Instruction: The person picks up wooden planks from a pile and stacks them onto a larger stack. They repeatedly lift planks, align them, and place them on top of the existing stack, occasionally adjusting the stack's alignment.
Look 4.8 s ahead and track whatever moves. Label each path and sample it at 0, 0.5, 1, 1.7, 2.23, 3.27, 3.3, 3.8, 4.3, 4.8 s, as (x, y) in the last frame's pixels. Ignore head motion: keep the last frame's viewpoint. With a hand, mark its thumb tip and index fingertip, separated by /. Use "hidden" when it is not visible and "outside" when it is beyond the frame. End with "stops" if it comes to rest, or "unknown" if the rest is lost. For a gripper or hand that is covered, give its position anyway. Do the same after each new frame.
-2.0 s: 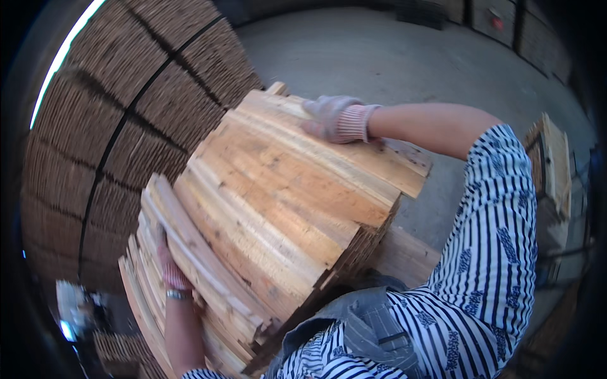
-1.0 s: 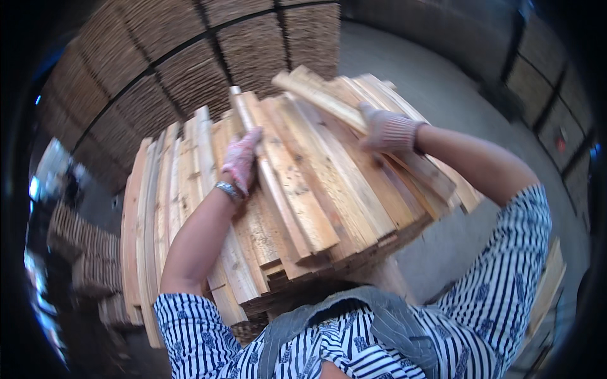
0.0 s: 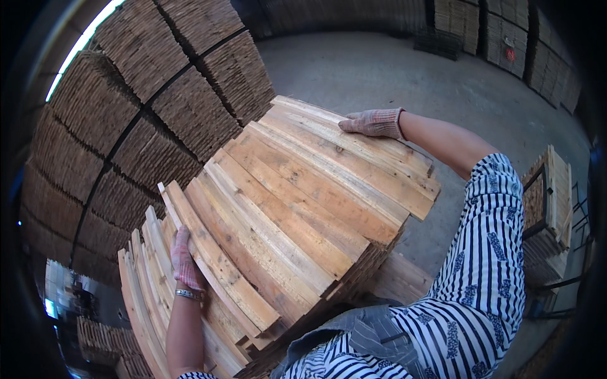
pair of thin wooden planks: (358, 133) (360, 133) (351, 138) (341, 138) stops
small bunch of tan wooden battens: (213, 261) (215, 264) (211, 268) (194, 300) (209, 316) (153, 350) stops
long yellowish wooden batten: hidden hidden hidden hidden hidden (207, 284) (206, 283) (203, 293) (194, 310) (187, 308)
orange-toned wooden planks: hidden hidden hidden hidden hidden (166, 341) (163, 340) (170, 340) (179, 330) (181, 340)
left hand: (184, 229)/(192, 223) (183, 229)/(196, 226) (181, 242)/(191, 236) (193, 225)/(208, 222) (229, 296)/(237, 269) (152, 326)/(153, 325) (150, 326)/(153, 324) (141, 313)/(146, 311) (142, 306)/(152, 307) (138, 313)/(153, 304)
right hand: (340, 125)/(346, 128) (347, 120)/(348, 129) (344, 127)/(342, 142) (218, 254)/(214, 223) (285, 245)/(268, 214) (178, 289)/(179, 252) (176, 287)/(180, 249) (161, 294)/(167, 278) (165, 298)/(161, 284) (144, 298)/(160, 292)

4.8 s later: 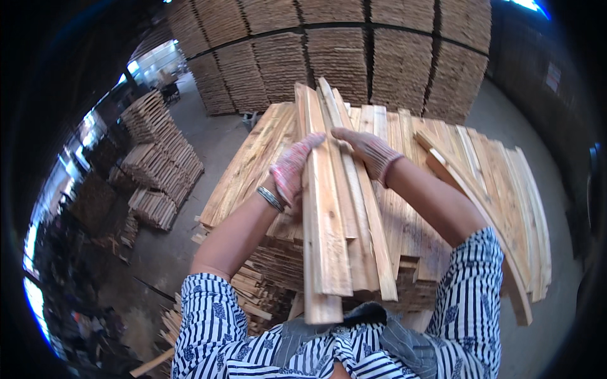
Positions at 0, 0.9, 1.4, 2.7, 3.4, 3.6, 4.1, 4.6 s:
long yellowish wooden batten: (360, 180) (307, 140) (349, 82) (349, 122) stops
whitish wooden batten: hidden (301, 163) (335, 180) stops
orange-toned wooden planks: (324, 194) (318, 196) (331, 218) stops
left hand: (323, 132)/(329, 143) (302, 178)/(326, 188) (305, 226)/(307, 247) (314, 236)/(318, 251) (309, 241)/(315, 254) stops
right hand: (334, 131)/(336, 144) (282, 164)/(278, 136) (351, 100)/(342, 85) (336, 124)/(329, 118) stops

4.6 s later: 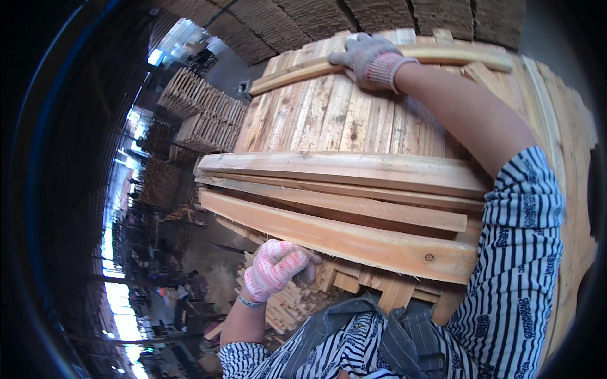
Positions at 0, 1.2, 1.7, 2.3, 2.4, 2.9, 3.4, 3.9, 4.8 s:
long yellowish wooden batten: (370, 57) (426, 16) (521, 75) (459, 65) stops
left hand: (304, 254)/(316, 261) (314, 236)/(324, 253) (310, 239)/(321, 254) (317, 247)/(331, 248) (312, 254)/(328, 248) (247, 240)/(226, 220) (279, 235)/(269, 225) (280, 239)/(272, 230) (205, 137)/(212, 110)
right hand: (346, 69)/(336, 59) (426, 23)/(411, 13) (552, 99)/(543, 78) (452, 124)/(435, 64) (360, 206)/(342, 119) (306, 192)/(299, 129) (303, 182)/(321, 118) (327, 183)/(342, 113) (327, 193)/(306, 140)

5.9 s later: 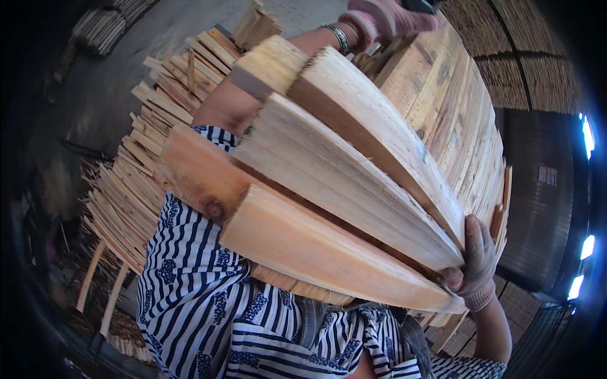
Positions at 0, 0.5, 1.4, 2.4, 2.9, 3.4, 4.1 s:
long yellowish wooden batten: (506, 204) (506, 204) (506, 204) (503, 205) (486, 146) stops
left hand: (442, 19)/outside (416, 8)/outside outside (425, 237)/(450, 182) (422, 232)/(451, 181) (485, 166)/(487, 112) outside
right hand: (439, 277)/(470, 216) (436, 272)/(467, 220) (436, 248)/(453, 210) (501, 227)/(510, 218) (490, 149)/(486, 130) (483, 146)/(481, 127) (483, 146)/(484, 129)

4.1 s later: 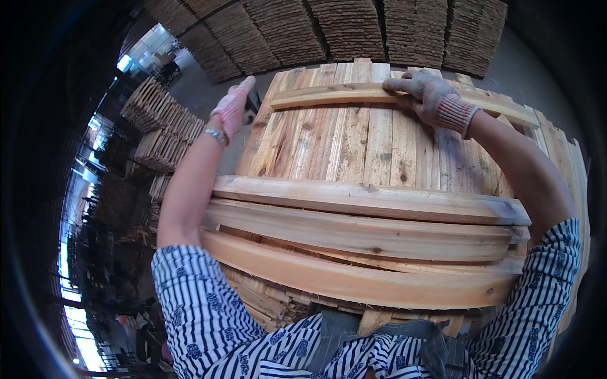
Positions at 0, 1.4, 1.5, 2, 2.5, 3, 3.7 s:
long yellowish wooden batten: (408, 93) (425, 74) (426, 86) (397, 72) (384, 68) (391, 71) (391, 71)
whitish wooden batten: (365, 198) (365, 198) (365, 198) (365, 198) (365, 198) (385, 195) (490, 99)
left hand: (249, 80)/(248, 86) (257, 87)/(248, 93) (258, 87)/(249, 94) (262, 86)/(249, 93) (255, 84)/(247, 90) (258, 85)/(247, 90) (263, 84)/(253, 70)
right hand: (400, 99)/(388, 87) (408, 83)/(393, 70) (421, 95)/(404, 79) (389, 81)/(371, 71) (366, 81)/(360, 74) (384, 217)/(386, 183) (525, 125)/(511, 98)

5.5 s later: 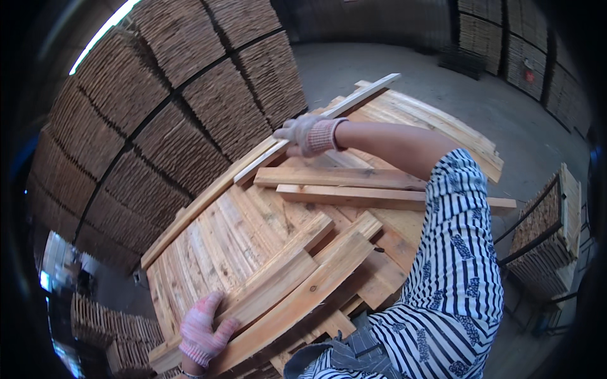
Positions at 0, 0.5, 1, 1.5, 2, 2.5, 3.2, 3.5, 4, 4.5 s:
small bunch of tan wooden battens: (379, 189) (361, 184) (332, 190) (296, 204) (296, 204) (281, 213) (253, 193) (225, 214) (190, 294) (190, 294)
whitish wooden batten: (318, 118) (310, 135) (310, 135) (310, 135) (304, 137) (299, 145) (299, 145) hidden hidden hidden
greyish-brown wooden plank: (251, 301) (251, 301) (251, 301) (251, 301) (251, 301) (251, 301) (251, 301) (251, 301) (216, 313) (211, 268)
pale narrow wooden batten: (261, 270) (261, 270) (261, 270) (261, 270) (261, 270) (261, 270) (261, 270) (240, 281) (210, 296) (209, 243)
orange-toned wooden planks: (285, 308) (285, 308) (285, 308) (285, 308) (285, 308) (285, 308) (285, 308) (285, 308) (240, 339) (253, 330)
left hand: (237, 323)/(219, 295) (237, 321)/(220, 294) (241, 318)/(221, 292) (241, 321)/(221, 294) (242, 321)/(221, 294) (241, 315)/(224, 289) (236, 320)/(219, 295) (243, 314)/(226, 290) (259, 355)/(219, 339) (258, 352)/(223, 328)
right hand: (293, 153)/(283, 135) (407, 207)/(391, 159) (401, 197)/(368, 156) (310, 144)/(295, 124) (304, 145)/(287, 134) (334, 199)/(299, 171) (278, 178)/(248, 175) (267, 180)/(235, 171) (246, 318)/(214, 289) (263, 253)/(224, 240)

